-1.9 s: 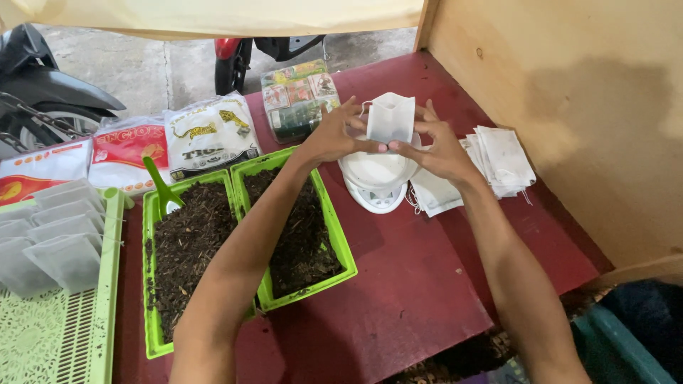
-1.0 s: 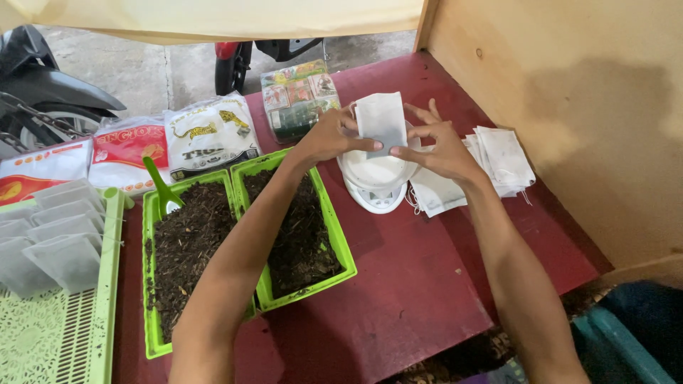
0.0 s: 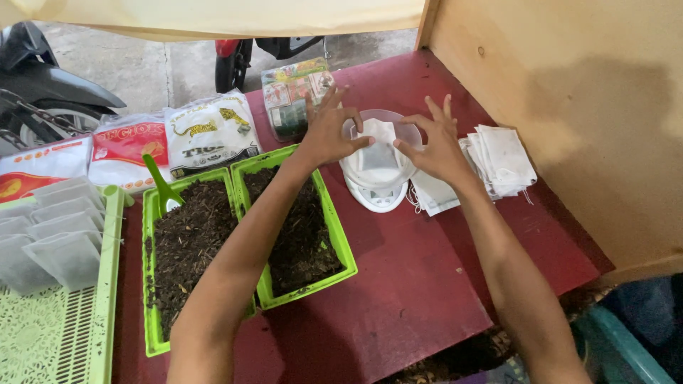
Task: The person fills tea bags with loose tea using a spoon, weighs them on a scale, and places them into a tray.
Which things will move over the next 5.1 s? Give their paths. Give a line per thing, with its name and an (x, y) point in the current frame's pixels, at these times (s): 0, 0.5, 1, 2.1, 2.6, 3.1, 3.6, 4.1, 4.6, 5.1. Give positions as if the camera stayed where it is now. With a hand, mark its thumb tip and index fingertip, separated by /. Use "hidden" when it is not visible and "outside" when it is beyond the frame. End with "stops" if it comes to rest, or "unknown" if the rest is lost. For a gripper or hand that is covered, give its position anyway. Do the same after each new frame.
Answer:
filled white tea bag: (377, 147) (376, 144) (375, 148) (375, 148) (375, 148) (377, 145) (382, 137) (379, 136) (381, 137) (368, 126)
left hand: (373, 144)/(364, 131) (375, 164)/(374, 140) (356, 127)/(363, 111) (355, 136)/(353, 134) (360, 140)/(357, 142) (362, 141)/(360, 138) (362, 139)/(359, 133) (359, 135)/(358, 130) (360, 140)/(359, 132) (352, 132)/(348, 122)
right hand: (395, 146)/(398, 124) (389, 166)/(386, 144) (386, 206)/(371, 138) (412, 188)/(403, 124) (395, 140)/(400, 136) (392, 144)/(393, 141) (403, 143)/(404, 136) (407, 138)/(404, 133) (401, 143)/(403, 137) (389, 125)/(391, 123)

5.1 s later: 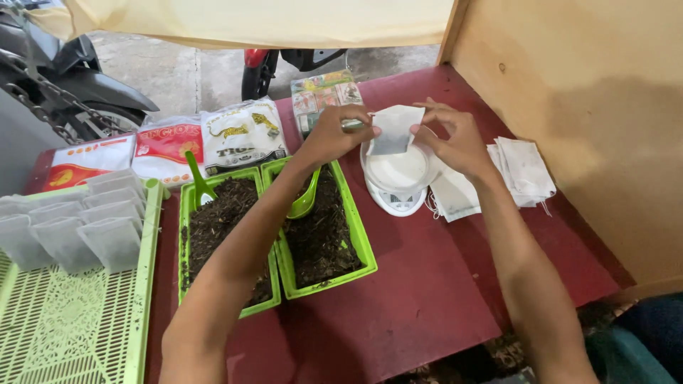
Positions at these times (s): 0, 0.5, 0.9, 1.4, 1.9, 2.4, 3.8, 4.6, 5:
filled white tea bag: (394, 130) (289, 143) (226, 183) (134, 203) (87, 254) (17, 246) outside (0, 258) (6, 256)
left hand: (379, 136)/(375, 126) (269, 133)/(272, 130) (237, 197)/(228, 177) (134, 212)/(129, 199) (91, 260)/(94, 248) (14, 279)/(22, 252) outside (26, 282)/(4, 285) (38, 268)/outside
right hand: (414, 130)/(415, 129) (303, 144)/(304, 138) (241, 171)/(244, 170) (136, 189)/(144, 184) (74, 241)/(81, 237) outside/(8, 225) (6, 241)/outside (22, 222)/outside (54, 235)/(34, 220)

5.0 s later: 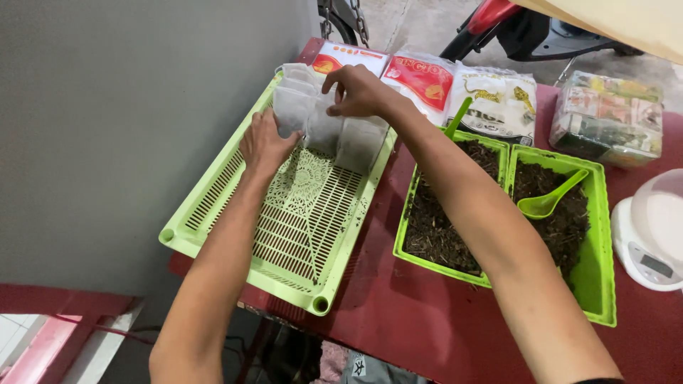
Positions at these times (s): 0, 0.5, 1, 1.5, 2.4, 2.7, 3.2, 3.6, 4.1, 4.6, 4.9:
left hand: (303, 133)/(277, 124) (328, 144)/(313, 144) (356, 172)/(342, 170) (362, 170)/(346, 173) (524, 191)/(520, 207) (669, 231)/(681, 235) outside outside outside outside outside
right hand: (330, 114)/(324, 95) (342, 137)/(361, 121) (365, 138)/(366, 126) (370, 137)/(369, 127) (551, 232)/(546, 231) outside outside outside outside outside outside

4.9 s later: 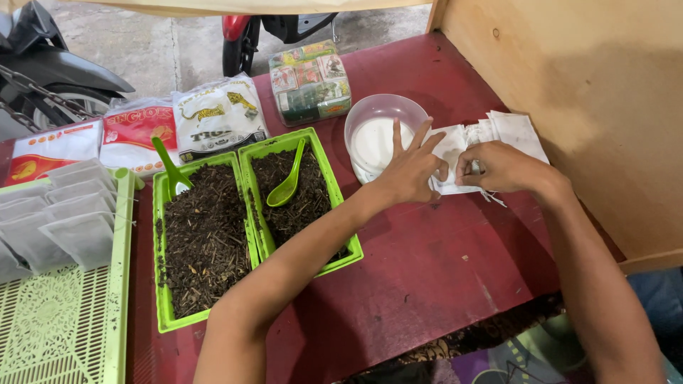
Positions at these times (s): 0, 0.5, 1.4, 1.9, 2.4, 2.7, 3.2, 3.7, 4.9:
empty white drawstring tea bag: (450, 163) (455, 164) (462, 145) (347, 168) (238, 158) (210, 158) (200, 149) (199, 146) (204, 152)
left hand: (438, 197)/(445, 181) (445, 173)/(448, 169) (447, 144)/(440, 146) (351, 146)/(345, 143) (243, 150)/(216, 138) (241, 148)/(228, 139) (229, 135)/(226, 126) (201, 127)/(206, 119) (211, 139)/(213, 130)
right hand: (462, 187)/(465, 184) (465, 179)/(468, 175) (469, 159)/(469, 145) (381, 154)/(386, 153) (303, 142)/(315, 133) (269, 150)/(282, 135) (260, 140)/(254, 127) (260, 125)/(267, 102) (287, 121)/(282, 130)

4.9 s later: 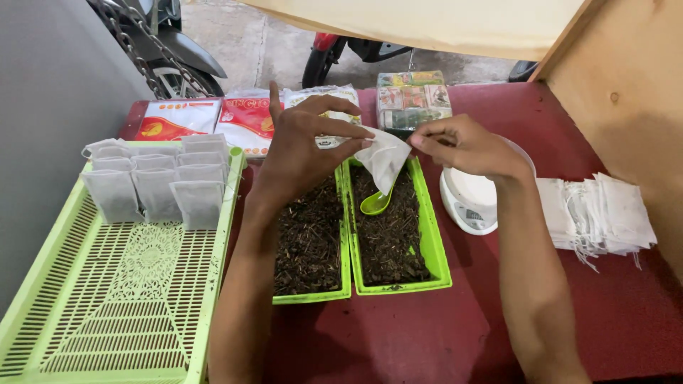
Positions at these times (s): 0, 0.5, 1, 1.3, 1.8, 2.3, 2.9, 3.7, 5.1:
empty white drawstring tea bag: (383, 157) (382, 156) (369, 141) (374, 152) (390, 159) (380, 152) (370, 155) (358, 148) (369, 183)
green plastic soup spoon: (379, 199) (379, 199) (379, 199) (379, 199) (379, 199) (379, 199) (382, 195) (378, 194) (419, 233)
left hand: (363, 144)/(371, 137) (357, 136)/(359, 131) (348, 127)/(350, 119) (357, 134)/(359, 131) (381, 157)/(382, 119) (366, 146)/(367, 140) (359, 150)/(363, 145) (353, 142)/(354, 135) (372, 172)/(376, 167)
right hand: (420, 141)/(410, 148) (412, 145)/(409, 154) (390, 165)/(392, 181) (402, 148)/(400, 144) (406, 158)/(403, 145) (408, 149)/(401, 131) (397, 185)/(398, 166) (384, 188)/(382, 185) (427, 229)/(432, 225)

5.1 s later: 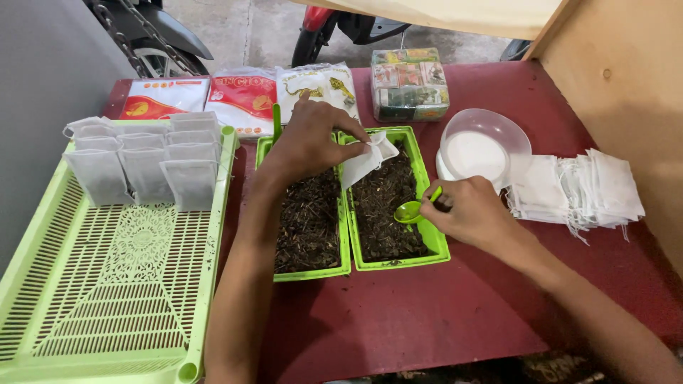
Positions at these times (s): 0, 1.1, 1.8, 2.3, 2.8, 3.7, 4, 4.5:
empty white drawstring tea bag: (366, 158) (362, 153) (362, 153) (361, 152) (362, 155) (362, 153) (356, 148) (353, 146)
green plastic soup spoon: (415, 208) (408, 196) (406, 187) (403, 182) (399, 180) (395, 186) (389, 176) (405, 132)
left hand: (369, 146)/(373, 141) (362, 142)/(366, 136) (362, 141)/(366, 135) (361, 139)/(364, 134) (363, 141)/(367, 135) (360, 138)/(363, 130) (353, 133)/(355, 126) (346, 127)/(349, 120)
right hand: (424, 204)/(428, 201) (415, 188)/(423, 190) (415, 179)/(427, 183) (413, 169)/(425, 182) (414, 164)/(412, 167) (401, 171)/(399, 175) (405, 153)/(405, 157) (427, 102)/(426, 109)

